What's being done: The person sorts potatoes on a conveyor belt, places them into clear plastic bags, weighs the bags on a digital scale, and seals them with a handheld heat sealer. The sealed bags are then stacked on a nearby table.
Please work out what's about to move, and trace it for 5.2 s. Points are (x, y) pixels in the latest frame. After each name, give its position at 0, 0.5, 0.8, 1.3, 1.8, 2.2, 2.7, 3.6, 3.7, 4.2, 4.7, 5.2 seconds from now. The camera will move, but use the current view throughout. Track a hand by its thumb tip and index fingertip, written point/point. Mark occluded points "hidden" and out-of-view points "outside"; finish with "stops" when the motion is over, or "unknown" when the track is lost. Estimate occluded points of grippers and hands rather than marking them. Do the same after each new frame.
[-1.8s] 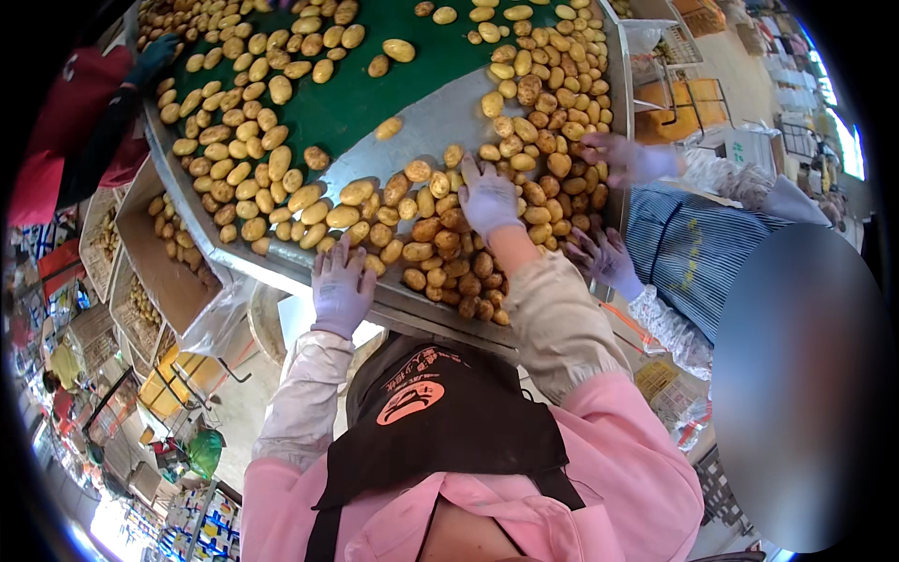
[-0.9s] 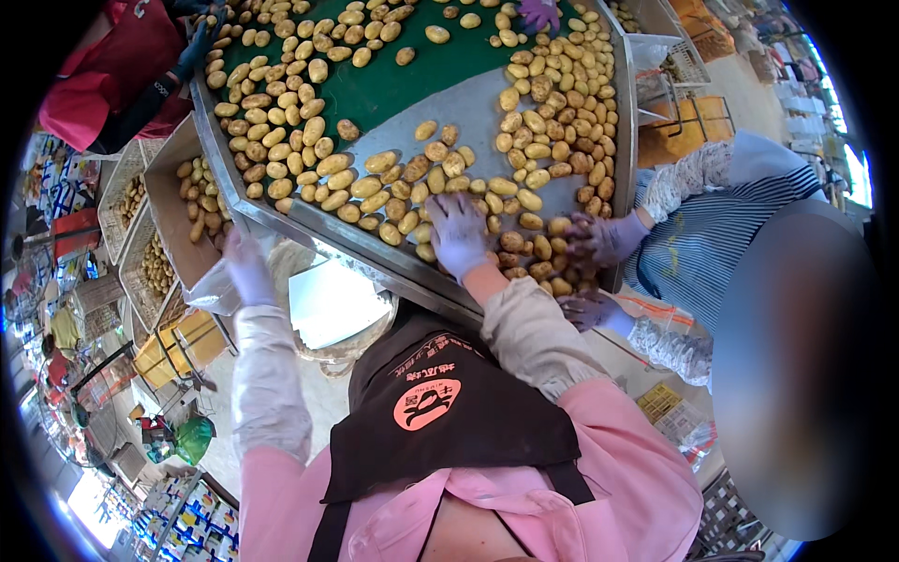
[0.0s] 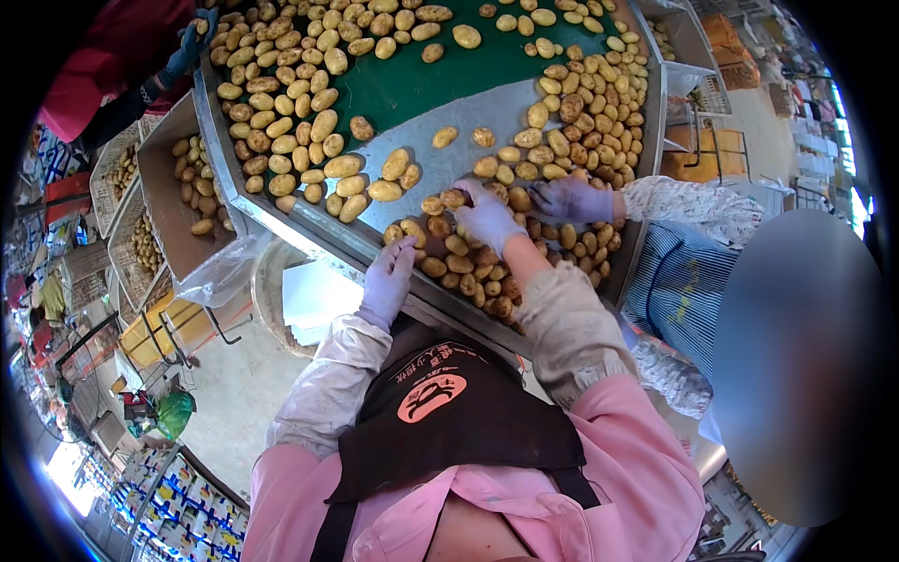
blemished round potato: (454, 198) (423, 272) (404, 277) hidden hidden hidden hidden hidden hidden hidden hidden hidden
oval brown potato: hidden (460, 308) (441, 323) hidden hidden hidden hidden hidden hidden hidden hidden hidden
small yellow potato: hidden hidden hidden hidden hidden hidden hidden (373, 336) (365, 353) hidden hidden hidden
small yellow potato: hidden hidden hidden hidden hidden hidden (520, 223) (405, 307) (383, 323) hidden hidden hidden
left hand: (411, 251)/(412, 238) (396, 262)/(418, 241) (378, 275)/(396, 262) (412, 270)/(414, 263) (410, 264)/(416, 257) (310, 168)/(313, 158) (341, 196)/(336, 183) (370, 311)/(382, 297) (359, 326)/(377, 312) (201, 347)/(208, 333) (254, 176)/(252, 159) (423, 226)/(412, 189)
right hand: (454, 213)/(453, 192) (442, 252)/(412, 277) (420, 275)/(416, 270) (422, 279)/(428, 263) (482, 237)/(481, 219) (518, 231)/(518, 218) (520, 206)/(524, 208) (479, 238)/(484, 222) (398, 308)/(391, 294) (409, 289)/(401, 278) (464, 146)/(464, 128) (467, 173)/(464, 139)

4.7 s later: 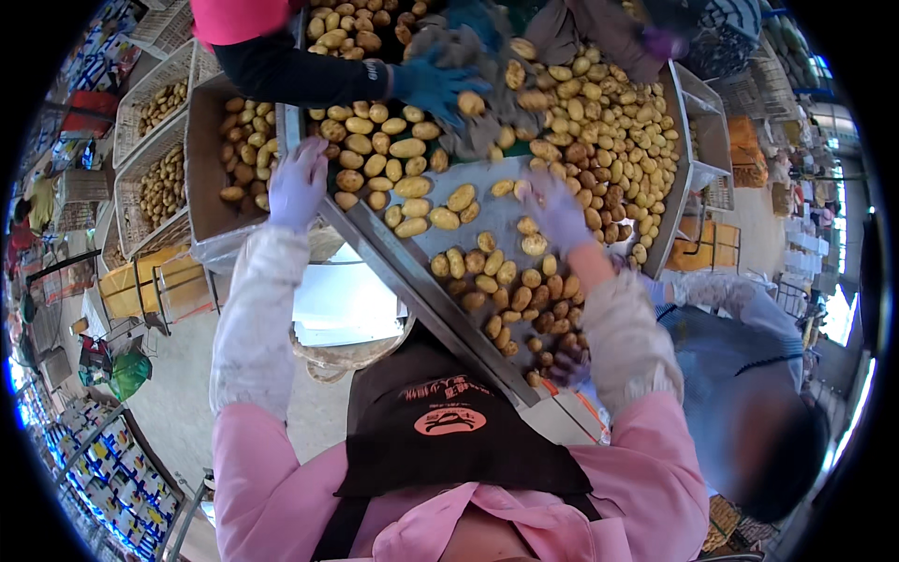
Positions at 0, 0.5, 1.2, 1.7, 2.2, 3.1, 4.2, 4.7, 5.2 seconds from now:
small yellow potato: hidden hidden hidden (441, 325) (252, 295) hidden hidden hidden hidden
left hand: (322, 160)/(323, 142) (465, 259)/(462, 222) (434, 304)/(436, 286) (451, 296)/(463, 295) (232, 269)/(241, 251) (128, 277)/(141, 251) (487, 337)/(503, 311) (471, 309)/(475, 293) (470, 235)/(476, 213)
right hand: (524, 198)/(527, 182) (514, 221)/(520, 190) (541, 230)/(537, 221) (480, 281)/(478, 269) (472, 255)/(476, 237) (429, 326)/(427, 304) (559, 306)/(564, 292) (552, 275)/(565, 271) (517, 207)/(523, 181)

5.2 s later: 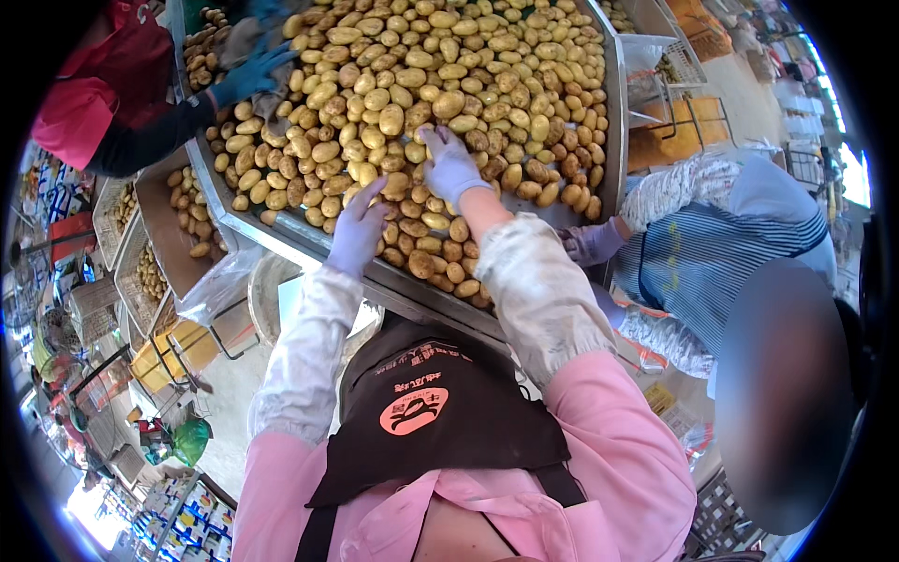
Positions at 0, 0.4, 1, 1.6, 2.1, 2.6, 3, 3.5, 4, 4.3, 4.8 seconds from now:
metal bag stand: hidden hidden hidden (497, 357) (497, 357) (510, 328) (526, 383) (537, 426) (539, 430) (531, 425) (547, 437)
clear orange-striped bag of potatoes: hidden hidden hidden (467, 348) (467, 348) (522, 318) (529, 386) (544, 432) (551, 441) (546, 435) (543, 438)
left hand: (381, 203)/(384, 180) (430, 253)/(441, 221) (344, 322)/(371, 310) (330, 286)/(313, 261) (330, 309)/(318, 290) (488, 351)/(486, 348) (488, 400)/(481, 397) (473, 448)/(472, 435) (509, 458)/(508, 446) (505, 455)/(501, 447) (537, 469)/(543, 460)
right hand: (427, 156)/(422, 130) (414, 141)/(402, 126) (373, 324)/(368, 299) (488, 408)/(494, 394) (525, 409)/(531, 394) (557, 309)/(562, 296) (532, 412)/(535, 409) (528, 453)/(524, 458) (527, 464)/(516, 467) (556, 452)/(560, 446) (554, 454)/(552, 450)

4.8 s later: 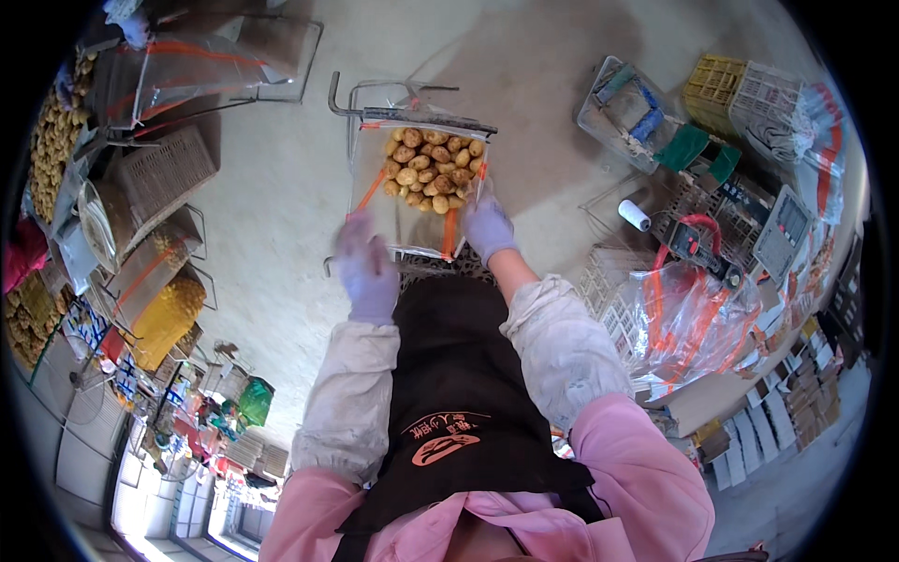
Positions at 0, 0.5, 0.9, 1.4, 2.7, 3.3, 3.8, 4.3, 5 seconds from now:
clear orange-striped bag of potatoes: (426, 176) (429, 179) (427, 173) (405, 164) stops
oblong brown potato: hidden hidden (422, 182) (384, 205) (425, 264) (417, 252) (400, 252) (377, 259) (347, 256)
left hand: (383, 242)/(371, 215) (457, 214)/(453, 204) (398, 171)/(427, 157) (356, 186)/(390, 164) (405, 241)/(422, 246) (398, 235)/(417, 227) (407, 244)/(411, 238) (388, 252)/(375, 237) (370, 248)/(345, 238)
right hand: (468, 198)/(478, 192) (473, 209)/(479, 198) (471, 208)/(481, 197) (405, 235)/(409, 184) (432, 242)/(426, 232) (417, 264)/(416, 241) (453, 153)/(465, 136) (443, 160)/(462, 147) (481, 149)/(479, 143)

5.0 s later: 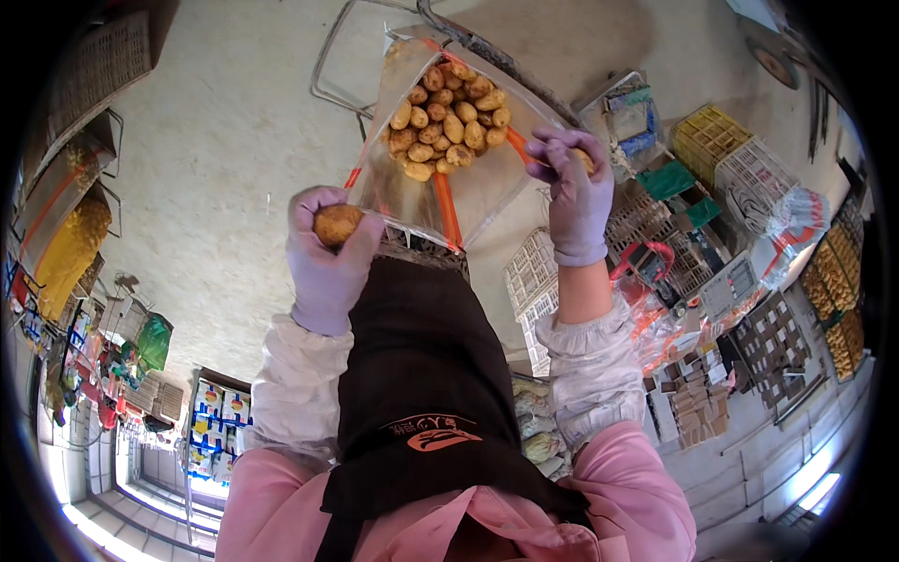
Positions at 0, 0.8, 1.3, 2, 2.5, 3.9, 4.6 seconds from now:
oblong brown potato: (339, 225) (353, 174) (351, 164) (351, 165) (354, 191) (326, 182) (365, 187)
small brown potato: (580, 162) (421, 147) (444, 216) (445, 245) (448, 249) (297, 203) (344, 215)
large yellow potato: hidden hidden (413, 182) (412, 205) (416, 215) (327, 233) (374, 229)
round brown potato: hidden hidden hidden hidden hidden (440, 108) (440, 208)
left hand: (374, 219)/(338, 197) (371, 159)/(338, 151) (371, 155)/(338, 141) (371, 155)/(336, 141) (381, 175)/(339, 159) (258, 198)/(306, 166) (352, 220)/(343, 183)
right hand: (554, 143)/(547, 132) (406, 162)/(421, 152) (440, 138)/(396, 160) (413, 171)/(390, 193) (441, 186)/(410, 191) (436, 137)/(435, 115) (410, 231)/(432, 176)

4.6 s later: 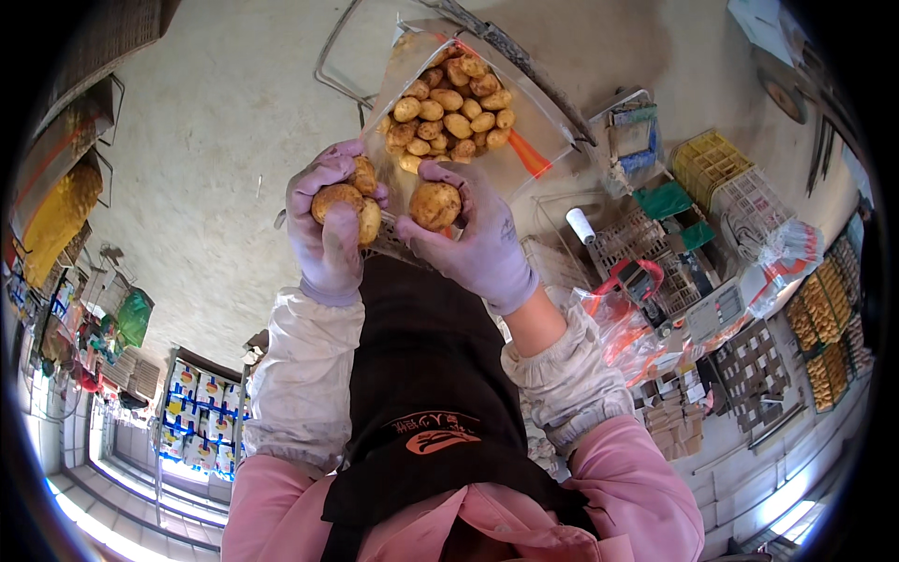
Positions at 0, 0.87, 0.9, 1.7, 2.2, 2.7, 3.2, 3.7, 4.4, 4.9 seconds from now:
oblong brown potato: (361, 176) (368, 172) (369, 173) (408, 305) (360, 307) (354, 306) (356, 307) (353, 312) (341, 319) (289, 298)
small brown potato: (336, 204) (348, 202) (349, 202) (397, 327) (349, 327) (346, 323) (350, 324) (347, 329) (334, 338) hidden
large yellow potato: (365, 221) (375, 215) (376, 215) (400, 344) (355, 342) (354, 337) (357, 337) (356, 341) (344, 351) (289, 327)
round brown potato: (435, 205) (453, 248) (454, 249) (406, 288) (351, 298) (343, 297) (344, 298) (340, 305) (327, 310) (277, 280)
left hand: (343, 209)/(338, 169) (359, 201)/(346, 160) (360, 200)/(347, 160) (386, 297)/(428, 285) (344, 301)/(363, 291) (334, 304)/(351, 293) (339, 303)/(352, 293) (331, 313)/(350, 302) (315, 317)/(334, 301) (261, 287)/(287, 275)
right hand: (403, 227)/(431, 171) (502, 196)/(425, 237) (505, 195)/(426, 237) (424, 277)/(404, 248) (392, 124)/(390, 106) (509, 167)/(508, 134) (461, 85)/(465, 70) (432, 74)/(436, 54) (423, 198)/(416, 175) (448, 189)/(448, 173)

